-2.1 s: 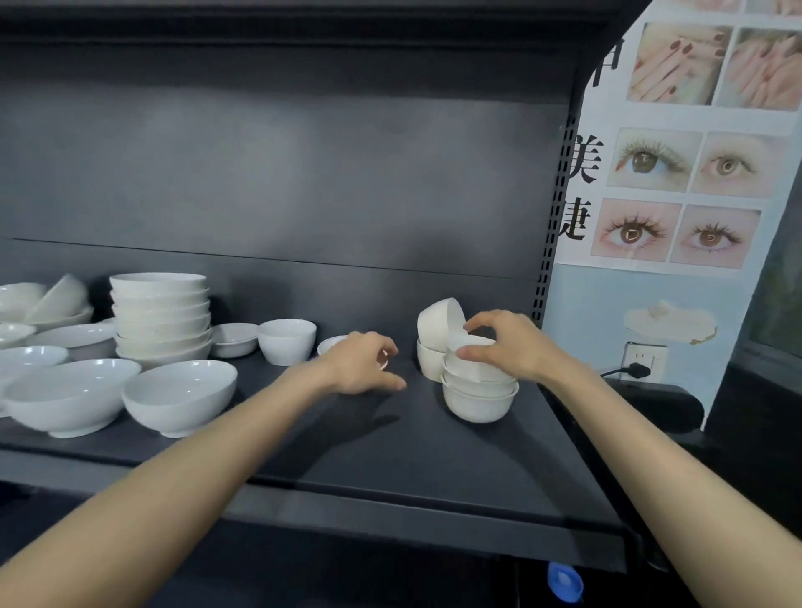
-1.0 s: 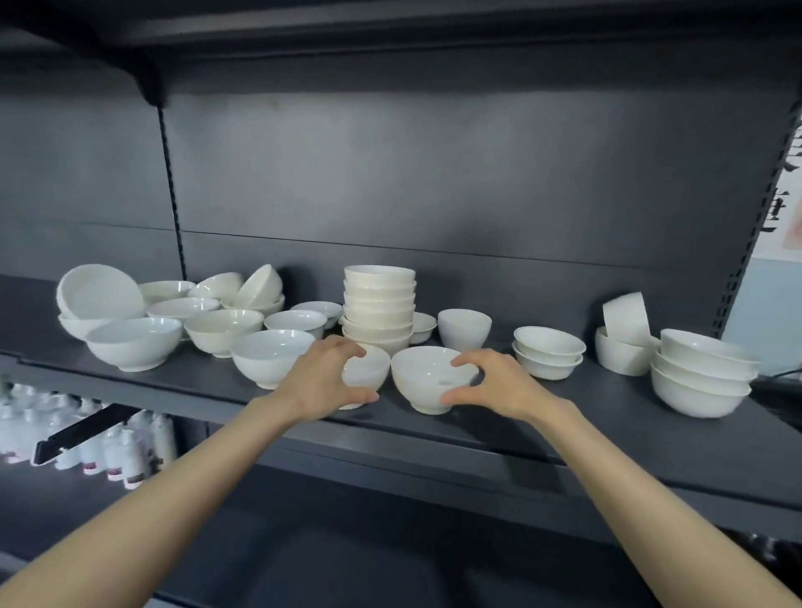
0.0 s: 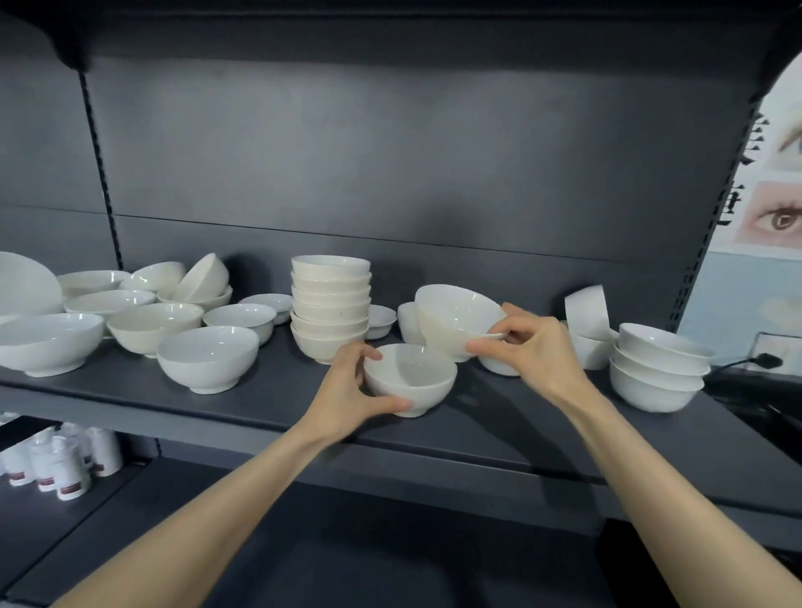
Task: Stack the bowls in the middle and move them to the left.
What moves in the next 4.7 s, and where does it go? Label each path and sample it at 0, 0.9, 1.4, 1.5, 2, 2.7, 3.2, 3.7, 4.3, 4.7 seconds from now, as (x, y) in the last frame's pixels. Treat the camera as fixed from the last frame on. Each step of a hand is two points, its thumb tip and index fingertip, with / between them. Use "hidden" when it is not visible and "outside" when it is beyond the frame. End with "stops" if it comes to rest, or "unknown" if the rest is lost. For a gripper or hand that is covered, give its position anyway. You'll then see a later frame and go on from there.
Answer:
white footed bowl: (457, 321) (417, 348) (417, 349) (419, 349) (418, 347) (227, 290) (207, 306) (218, 318) stops
white footed bowl: (410, 379) (415, 384) (416, 384) (416, 384) (416, 383) (207, 331) (182, 338) (195, 346) stops
left hand: (414, 408)/(388, 360) (409, 398)/(393, 348) (409, 397)/(396, 346) (409, 397)/(394, 346) (410, 401)/(397, 360) (186, 350)/(182, 311) (168, 354)/(163, 322) (172, 361)/(189, 324) (177, 362)/(175, 321) (166, 371)/(187, 323)
right hand: (466, 346)/(479, 348) (430, 377)/(441, 373) (428, 374)/(439, 368) (429, 373)/(440, 367) (429, 370)/(439, 339) (213, 310)/(242, 282) (184, 321)/(207, 306) (198, 331)/(222, 312) (194, 331)/(225, 312) (204, 337)/(238, 307)

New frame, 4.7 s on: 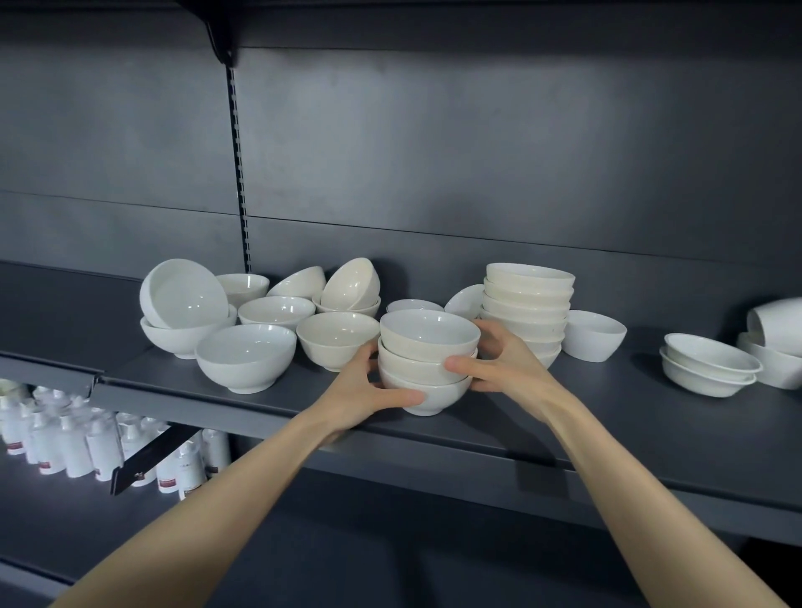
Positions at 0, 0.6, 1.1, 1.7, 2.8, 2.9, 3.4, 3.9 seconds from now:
white footed bowl: (429, 335) (417, 303) (243, 236) (166, 234) (161, 256) (164, 257) (167, 258) (171, 256)
white footed bowl: (426, 366) (414, 337) (242, 271) (161, 265) (159, 285) (163, 286) stops
white footed bowl: (425, 394) (413, 369) (248, 304) (170, 293) (171, 308) (174, 309) stops
white footed bowl: (183, 293) (183, 293) (183, 293) (183, 293) (183, 293) (183, 293) (183, 293) (174, 321)
left hand: (424, 398)/(401, 340) (411, 371)/(390, 321) (230, 303)/(221, 265) (146, 293)/(147, 254) (151, 310)/(153, 276) (159, 314)/(154, 276) (159, 315)/(158, 279) (146, 304)/(161, 274)
right hand: (444, 359)/(456, 324) (436, 330)/(447, 293) (258, 262)/(281, 227) (173, 258)/(199, 228) (169, 274)/(190, 241) (170, 276)/(191, 242) (174, 276)/(192, 244) (180, 279)/(202, 250)

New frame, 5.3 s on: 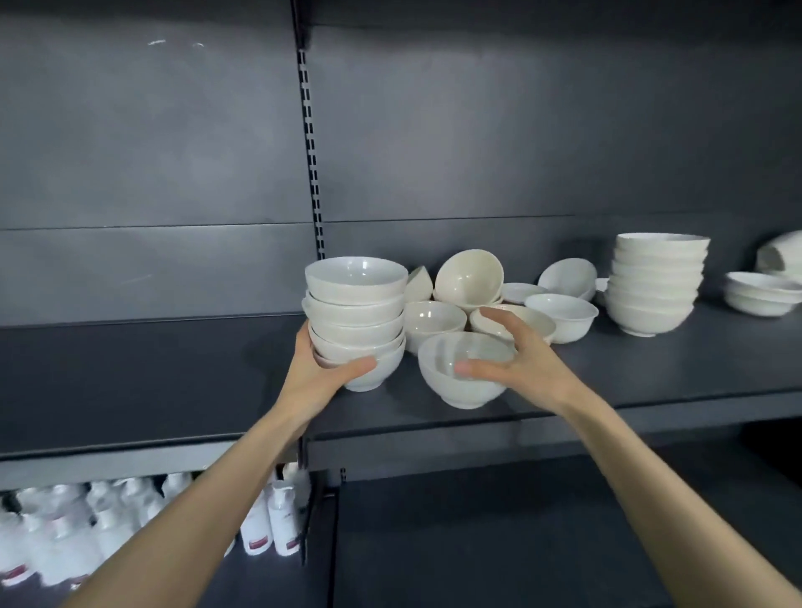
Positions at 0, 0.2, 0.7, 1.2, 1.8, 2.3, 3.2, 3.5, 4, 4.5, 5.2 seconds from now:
white footed bowl: (465, 369) (465, 369) (465, 368) (456, 244) (357, 259) (361, 261) (361, 261) (359, 260) (360, 260) (367, 258) (367, 256)
right hand: (454, 365)/(474, 306) (446, 387)/(485, 314) (440, 374)/(499, 306) (434, 250)/(505, 195) (345, 271)/(385, 206) (361, 282)/(397, 225) (366, 300)/(396, 237) (368, 298)/(383, 252) (374, 300)/(383, 257) (377, 293)/(388, 251) (381, 290)/(394, 253)

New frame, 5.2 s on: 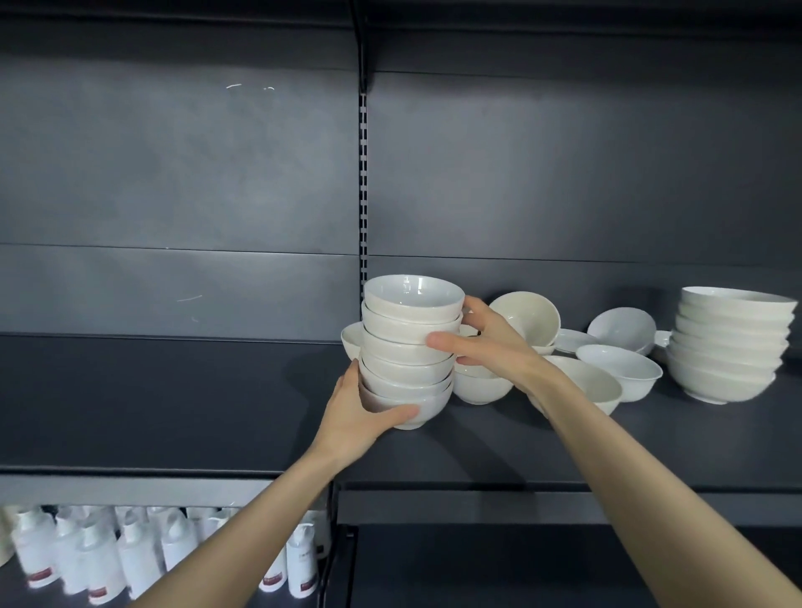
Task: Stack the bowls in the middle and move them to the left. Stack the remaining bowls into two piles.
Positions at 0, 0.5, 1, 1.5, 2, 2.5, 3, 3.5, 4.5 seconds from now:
cream bowl: (585, 385) (585, 385) (585, 385) (589, 395) (621, 380) (588, 361) (571, 377) (575, 375) (569, 371)
cream bowl: (481, 382) (481, 382) (481, 382) (494, 374) (517, 387) (564, 410) (562, 413) (564, 412) (570, 408)
left hand: (419, 410)/(385, 359) (474, 400)/(468, 381) (509, 391)/(496, 360) (503, 384)/(494, 383) (518, 400)/(515, 397) (572, 436)/(512, 370) (567, 428)/(533, 375) (570, 428)/(537, 375) (577, 426)/(540, 383)
right hand: (427, 335)/(442, 296) (540, 348)/(540, 329) (601, 398)/(590, 365) (615, 416)/(622, 410) (640, 398)/(651, 396) (609, 382)/(620, 380) (596, 403)/(599, 396) (595, 405)/(602, 395) (594, 415)/(592, 356)

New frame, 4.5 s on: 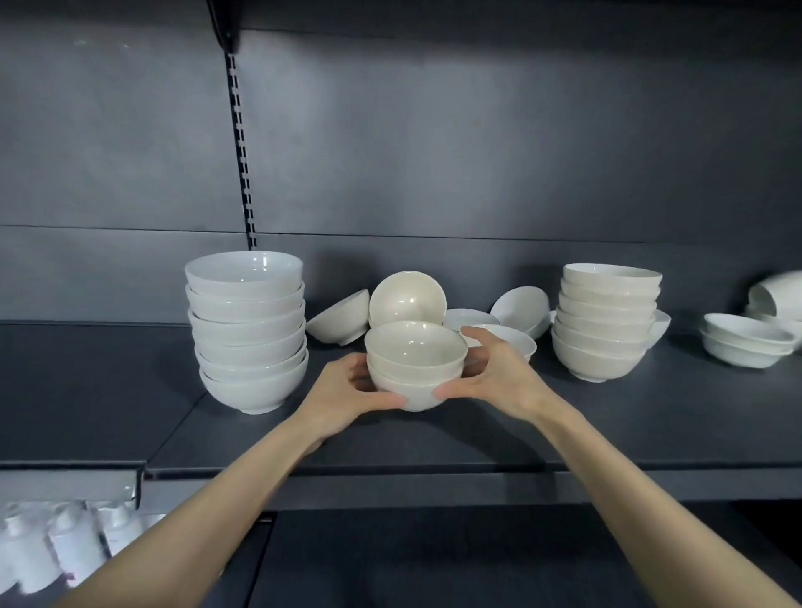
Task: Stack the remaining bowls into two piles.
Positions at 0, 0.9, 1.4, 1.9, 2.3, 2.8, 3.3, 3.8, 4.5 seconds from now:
cream bowl: (416, 350) (411, 280) (410, 285) (409, 292) (410, 293) (410, 293) (410, 293) stops
cream bowl: (416, 387) (415, 310) stops
cream bowl: (407, 300) (407, 300) (419, 326) stops
cream bowl: (340, 318) (340, 318) (340, 318) (340, 318) (340, 318) (340, 318) (340, 318) (355, 311) (358, 249)
left hand: (409, 405)/(393, 362) (422, 318)/(383, 286) (422, 324)/(391, 296) (412, 326)/(389, 297) (422, 321)/(390, 298) (414, 321)/(391, 301) (398, 318)/(379, 308) (348, 313)/(340, 314) (358, 268)/(356, 269)
right hand: (435, 394)/(445, 334) (437, 316)/(437, 272) (441, 316)/(436, 273) (438, 322)/(435, 293) (434, 317)/(441, 279) (436, 322)/(434, 286) stops

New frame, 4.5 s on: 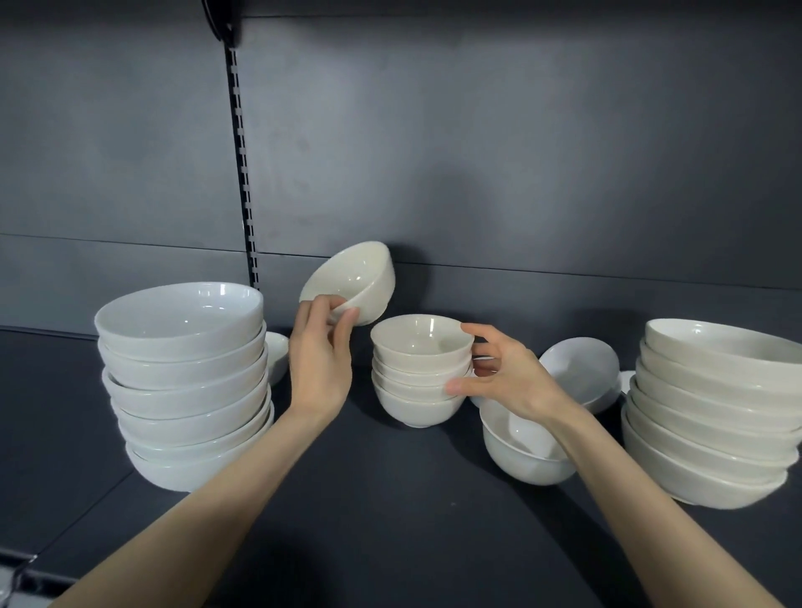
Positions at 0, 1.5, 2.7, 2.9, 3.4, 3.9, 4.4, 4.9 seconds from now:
white footed bowl: (183, 364) (183, 364) (183, 364) (183, 364) (183, 364) (183, 364) (208, 347) (245, 334)
white footed bowl: (186, 395) (186, 395) (186, 395) (186, 395) (186, 395) (186, 395) (210, 377) (242, 363)
white footed bowl: (190, 425) (190, 425) (190, 425) (190, 425) (190, 425) (190, 425) (211, 406) (239, 391)
white footed bowl: (194, 448) (194, 448) (194, 448) (194, 448) (194, 448) (194, 448) (207, 428) (235, 410)
white footed bowl: (190, 470) (190, 470) (190, 470) (190, 470) (190, 470) (190, 470) (204, 457) (230, 437)
white footed bowl: (179, 321) (179, 321) (179, 321) (179, 321) (179, 321) (179, 321) (198, 312) (243, 301)
cream bowl: (350, 285) (422, 326) (422, 325) (410, 323) stops
left hand: (348, 308)/(347, 309) (423, 347)/(391, 305) (404, 345)/(381, 320) (385, 359)/(378, 352) (271, 409)/(281, 362) (107, 490)/(104, 404) (179, 447)/(173, 396) (209, 408)/(205, 373)
right hand: (441, 393)/(453, 328) (441, 401)/(459, 329) (450, 389)/(462, 333) (461, 379)/(460, 347) (352, 368)/(363, 336) (144, 429)/(233, 342) (208, 401)/(278, 327) (254, 381)/(306, 322)

